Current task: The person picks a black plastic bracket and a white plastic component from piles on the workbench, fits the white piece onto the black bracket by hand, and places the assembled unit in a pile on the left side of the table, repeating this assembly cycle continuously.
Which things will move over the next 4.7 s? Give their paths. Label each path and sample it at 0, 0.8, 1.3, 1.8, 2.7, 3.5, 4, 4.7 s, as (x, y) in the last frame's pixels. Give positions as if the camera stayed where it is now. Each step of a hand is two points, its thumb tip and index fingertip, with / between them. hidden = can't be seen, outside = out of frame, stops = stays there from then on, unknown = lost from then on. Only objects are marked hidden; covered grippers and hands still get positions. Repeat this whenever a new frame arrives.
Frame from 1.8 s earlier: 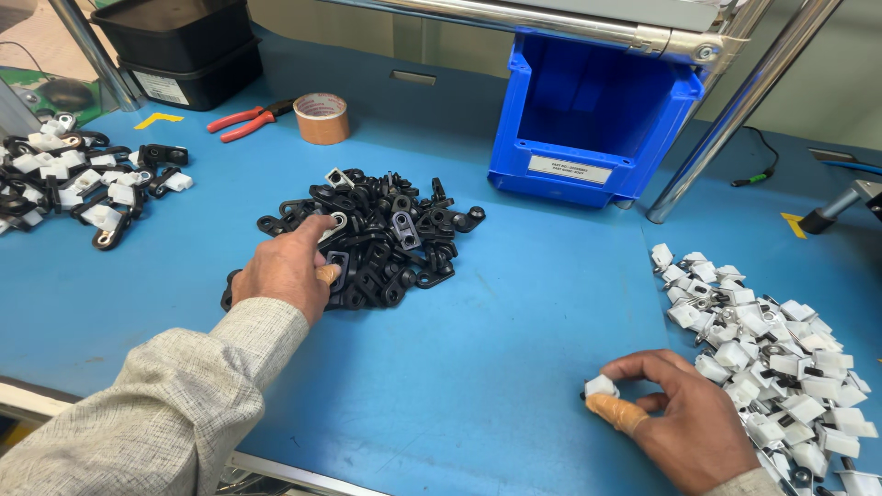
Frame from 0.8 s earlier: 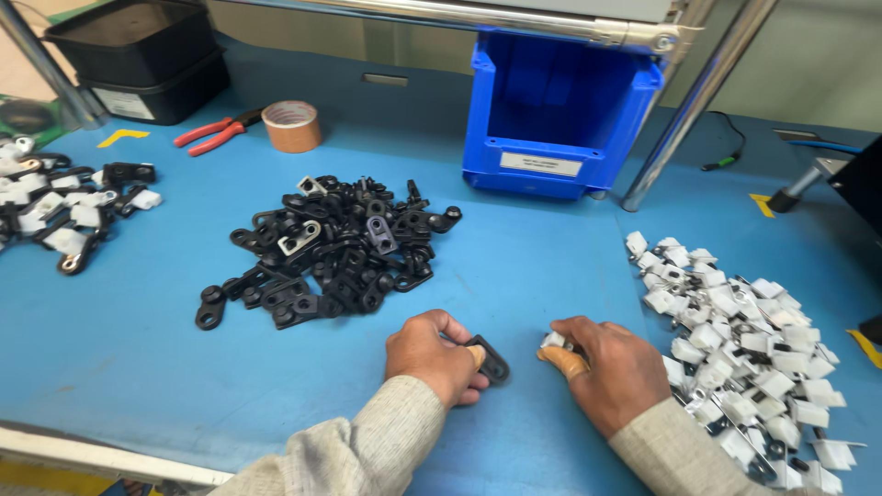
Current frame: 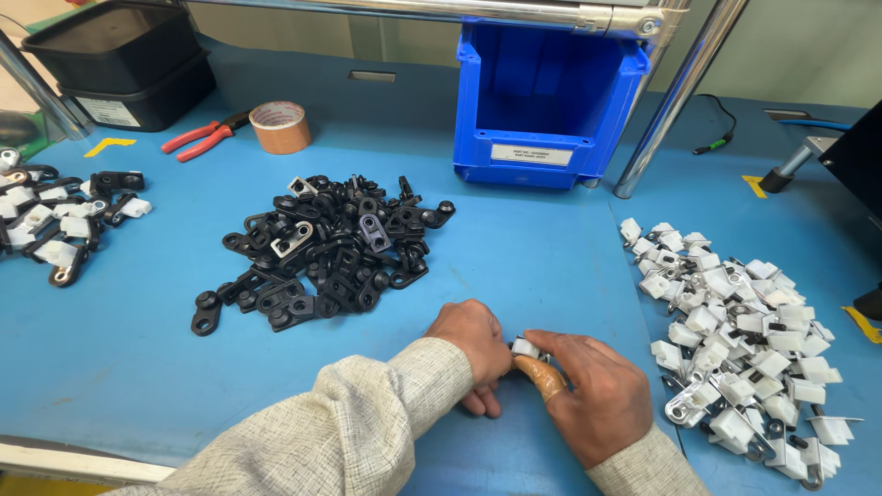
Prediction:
white plastic component with metal tab: (525, 349) (518, 347) (525, 340) (527, 336) (535, 340) (532, 348) (522, 351) (516, 371)
black plastic bracket: hidden hidden (513, 350) (527, 365) (530, 363) (527, 362) (529, 370) (525, 379)
left hand: (497, 360)/(498, 368) (504, 341)/(501, 350) (532, 374)/(505, 380) (506, 351)/(510, 368) (535, 373)/(521, 348) (549, 389)/(524, 353) (523, 379)/(510, 337) (524, 397)/(521, 350)
right hand: (533, 367)/(534, 334) (520, 358)/(521, 328) (533, 348)/(522, 324) (537, 346)/(526, 323) (543, 348)/(534, 328) (545, 348)/(547, 338) (549, 339)/(542, 351) (546, 365)/(543, 360)

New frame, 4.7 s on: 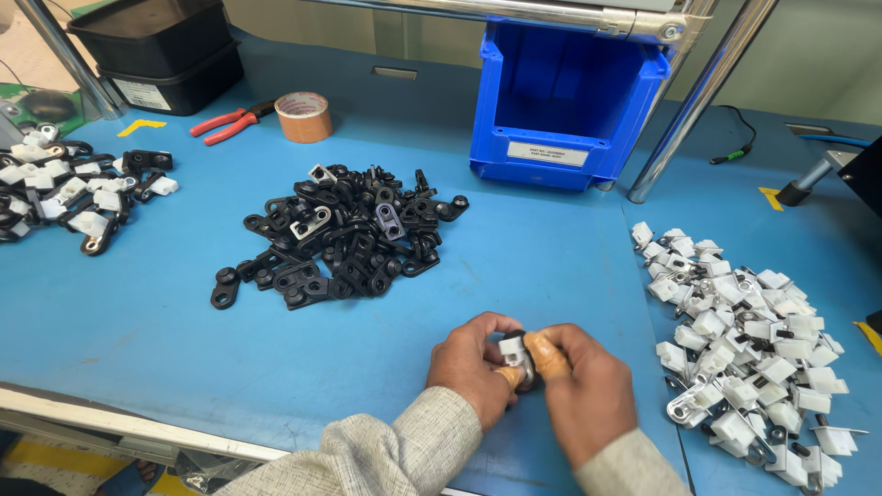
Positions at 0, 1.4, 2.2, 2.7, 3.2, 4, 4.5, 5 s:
white plastic component with metal tab: (513, 351) (523, 355) (544, 334) (538, 332) (539, 337) (544, 337) (545, 335) (537, 336)
black plastic bracket: (521, 360) (517, 355) (544, 334) (540, 331) (538, 337) (544, 336) (550, 332) (543, 344)
left hand: (518, 375)/(519, 332) (544, 369)/(518, 349) (546, 336)/(536, 350) (533, 331)/(531, 344) (545, 348)/(529, 349) (545, 341)/(532, 346) (544, 331)/(533, 345) (544, 360)/(527, 341)
right hand: (541, 347)/(539, 343) (545, 354)/(544, 362) (556, 344)/(544, 348) (578, 312)/(549, 340) (563, 324)/(548, 329) (567, 308)/(549, 331) (568, 373)/(567, 319) (566, 338)/(549, 323)

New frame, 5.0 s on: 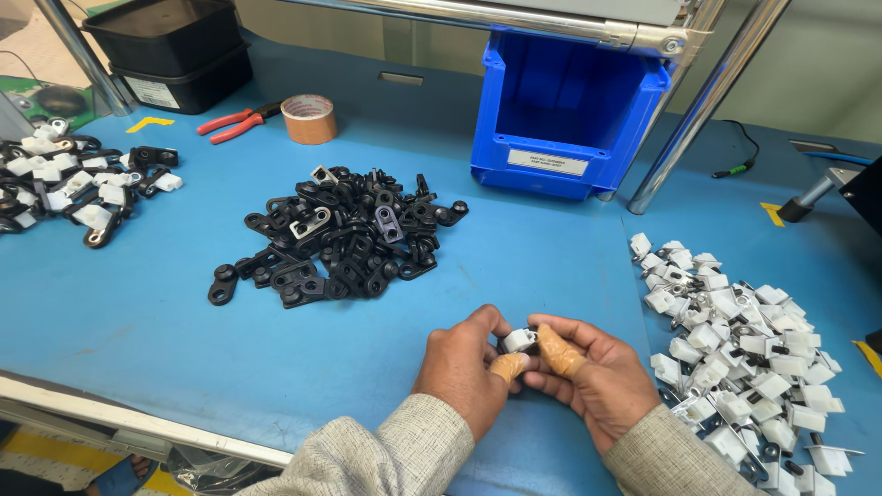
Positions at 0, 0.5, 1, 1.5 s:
white plastic component with metal tab: (518, 340) (373, 315) (148, 216) (148, 216)
black plastic bracket: (521, 347) (384, 324) (128, 211) (128, 211)
white plastic component with metal tab: hidden (661, 358) (666, 307) (558, 331)
left hand: (525, 364)/(508, 345) (368, 338)/(359, 318) (202, 263)/(176, 248) (245, 298)/(230, 273)
right hand: (549, 344)/(535, 328) (628, 379)/(644, 345) (648, 325)/(655, 298) (535, 339)/(550, 319)

